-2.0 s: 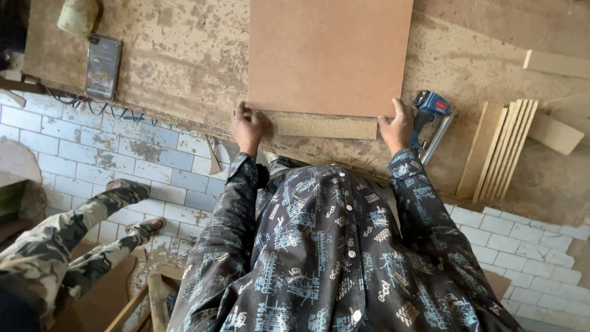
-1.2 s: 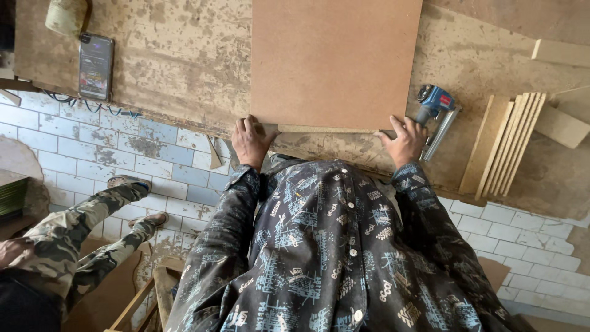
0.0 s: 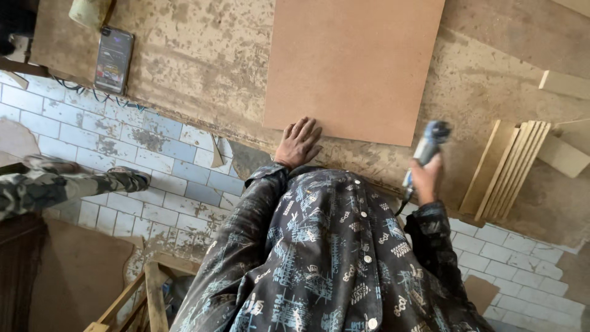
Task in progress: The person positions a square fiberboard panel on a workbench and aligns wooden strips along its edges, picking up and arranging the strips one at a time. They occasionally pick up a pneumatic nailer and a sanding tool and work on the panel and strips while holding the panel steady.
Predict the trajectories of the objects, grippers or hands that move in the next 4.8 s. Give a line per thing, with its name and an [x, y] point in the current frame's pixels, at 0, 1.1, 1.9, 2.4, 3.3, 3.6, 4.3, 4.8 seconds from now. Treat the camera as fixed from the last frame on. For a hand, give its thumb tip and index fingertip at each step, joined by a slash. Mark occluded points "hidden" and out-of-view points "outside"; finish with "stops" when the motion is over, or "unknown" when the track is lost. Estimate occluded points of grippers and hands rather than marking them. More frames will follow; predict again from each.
square brown fiberboard panel: [350, 65] [350, 65] [323, 54] [324, 34] [322, 63] [323, 65] [325, 75] [331, 62]
blue pneumatic nailer: [427, 149] [395, 144] [455, 145] stops
pale particleboard strip: hidden hidden hidden [521, 164] [310, 139] [317, 138] [319, 140] hidden
left hand: [321, 147]/[321, 126] [320, 145]/[321, 125] [276, 133]/[269, 141] [351, 124]/[354, 135] [258, 121]/[259, 121] [248, 127]/[230, 112] [265, 136]/[251, 131] [266, 137]/[246, 126]
right hand: [408, 152]/[427, 140] [387, 151]/[404, 146] [371, 136]/[400, 106] [522, 178]/[525, 183] [335, 158]/[335, 132] [365, 134]/[386, 110] [365, 145]/[386, 132] [418, 134]/[458, 133]

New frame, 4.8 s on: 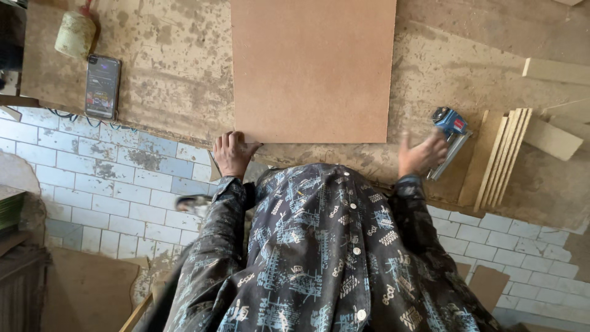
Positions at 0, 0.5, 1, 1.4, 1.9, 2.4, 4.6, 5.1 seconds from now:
square brown fiberboard panel: [312, 66] [312, 66] [312, 66] [312, 66] [313, 56] [324, 57] outside outside
blue pneumatic nailer: [447, 135] [415, 143] [328, 143] [353, 143] [429, 130] [438, 137] stops
left hand: [260, 145]/[239, 136] [262, 146]/[239, 123] [263, 147]/[241, 122] [263, 146]/[240, 121] [257, 145]/[234, 117] [241, 115]/[243, 116] unknown
right hand: [405, 127]/[442, 123] [402, 138]/[417, 135] [328, 157]/[339, 152] [351, 156]/[364, 155] [415, 136]/[441, 125] [336, 138]/[322, 137] [475, 156]/[507, 149] [474, 155]/[489, 150]

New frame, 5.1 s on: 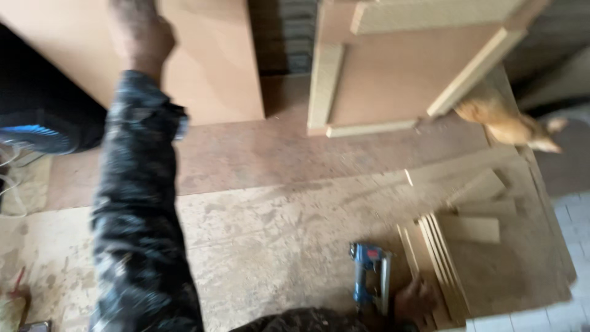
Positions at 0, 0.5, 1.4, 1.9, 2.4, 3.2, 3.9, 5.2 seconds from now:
square brown fiberboard panel: hidden [209, 93] [222, 255] [222, 255] [220, 262] [226, 267] stops
blue pneumatic nailer: [369, 272] [369, 272] [369, 272] [369, 272] [369, 272] [369, 272] [368, 271] [292, 311]
pale particleboard strip: hidden [443, 260] [281, 316] [245, 317] [249, 318] hidden hidden hidden
right hand: [414, 275]/[424, 265] [439, 290]/[464, 288] outside/[313, 317] [278, 316]/[283, 295] [297, 293]/[306, 273] [301, 314]/[309, 298] [351, 283]/[371, 271] [297, 331]/[309, 318]

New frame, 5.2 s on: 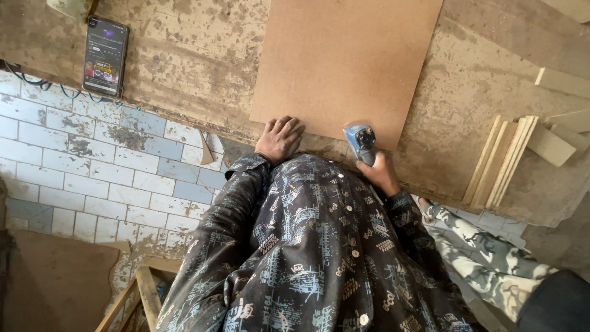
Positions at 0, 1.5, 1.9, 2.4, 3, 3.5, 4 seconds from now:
square brown fiberboard panel: [343, 65] [342, 31] [357, 26] [357, 26] [344, 43] stops
blue pneumatic nailer: [361, 144] [431, 136] stops
pale particleboard strip: hidden [519, 156] [524, 157] [331, 128] [313, 118] [317, 119] [318, 131]
left hand: [298, 140]/[302, 125] [344, 111]/[341, 122] [324, 117]/[323, 120] [282, 115]/[280, 111] [251, 81]/[239, 63] [276, 117]/[275, 90] [272, 131]/[272, 120]
right hand: [357, 162]/[369, 158] [504, 169]/[517, 174] [503, 173]/[499, 171] [355, 149]/[363, 143] [377, 117]/[396, 104] [349, 136]/[362, 114] [349, 152]/[372, 132]

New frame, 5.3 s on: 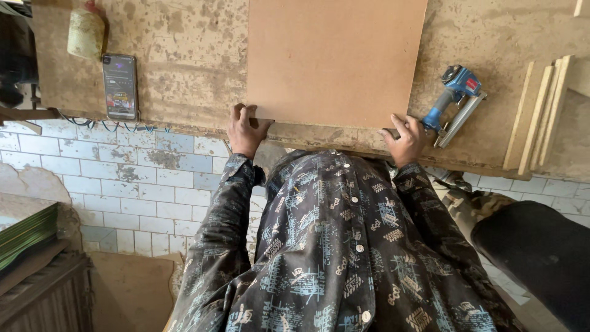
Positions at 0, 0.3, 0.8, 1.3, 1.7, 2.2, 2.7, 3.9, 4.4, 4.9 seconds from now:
square brown fiberboard panel: [333, 55] [333, 56] [335, 51] [337, 42] [337, 42] [337, 42] [337, 42] [353, 23] [371, 17] [371, 17]
blue pneumatic nailer: [454, 100] [454, 100] [454, 100] [457, 93] [444, 112] [348, 120] [374, 123] [467, 101] stops
pale particleboard strip: hidden hidden hidden hidden hidden hidden hidden [561, 114] [567, 108] [354, 113]
left hand: [272, 122]/[254, 107] [275, 125]/[255, 111] [275, 124]/[255, 112] [292, 127]/[276, 107] [320, 138]/[319, 121] [323, 136]/[322, 120] [321, 136]/[320, 120] [344, 122]/[344, 125] [344, 123]/[340, 115] [302, 120]/[292, 109]
right hand: [380, 133]/[394, 115] [380, 133]/[395, 116] [381, 132]/[395, 117] [419, 114]/[460, 95] [426, 129]/[440, 120] [349, 138]/[353, 124] [375, 142]/[379, 139] [502, 101]/[527, 91] [538, 129]/[538, 126] [383, 130]/[386, 114]

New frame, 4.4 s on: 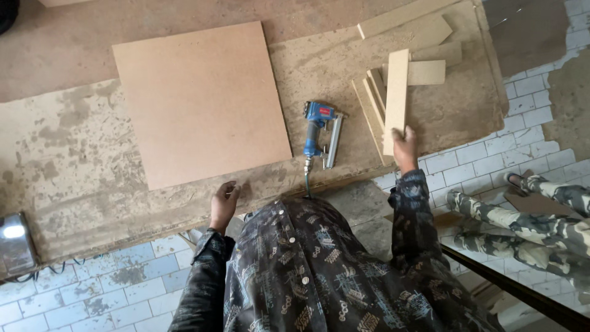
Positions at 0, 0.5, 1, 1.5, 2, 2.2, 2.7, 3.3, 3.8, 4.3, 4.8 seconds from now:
square brown fiberboard panel: [203, 106] [203, 106] [203, 106] [198, 111] [202, 128] [203, 129] [200, 133] [196, 130] stops
blue pneumatic nailer: [321, 129] [321, 129] [321, 129] [321, 129] [321, 129] [321, 129] [321, 129] [319, 125] [318, 148] [256, 174] [278, 169]
pale particleboard strip: [396, 101] [242, 174] [236, 179] [235, 182] [241, 190] hidden hidden hidden hidden hidden hidden
left hand: [240, 186]/[237, 180] [201, 199]/[191, 193] [201, 200]/[184, 188] [165, 179]/[152, 174] [196, 204]/[157, 193] [199, 205]/[160, 192] [194, 202]/[161, 193] [235, 203]/[222, 181] [238, 196]/[229, 178] stops
right hand: [389, 125]/[392, 121] [273, 177]/[269, 164] [264, 185]/[271, 156] [279, 173]/[283, 147] [285, 186]/[294, 159] [288, 180]/[294, 159] [282, 174]/[289, 156] [310, 145]/[333, 123] [316, 162]/[320, 151] [271, 186]/[272, 172] [288, 183]/[298, 171]

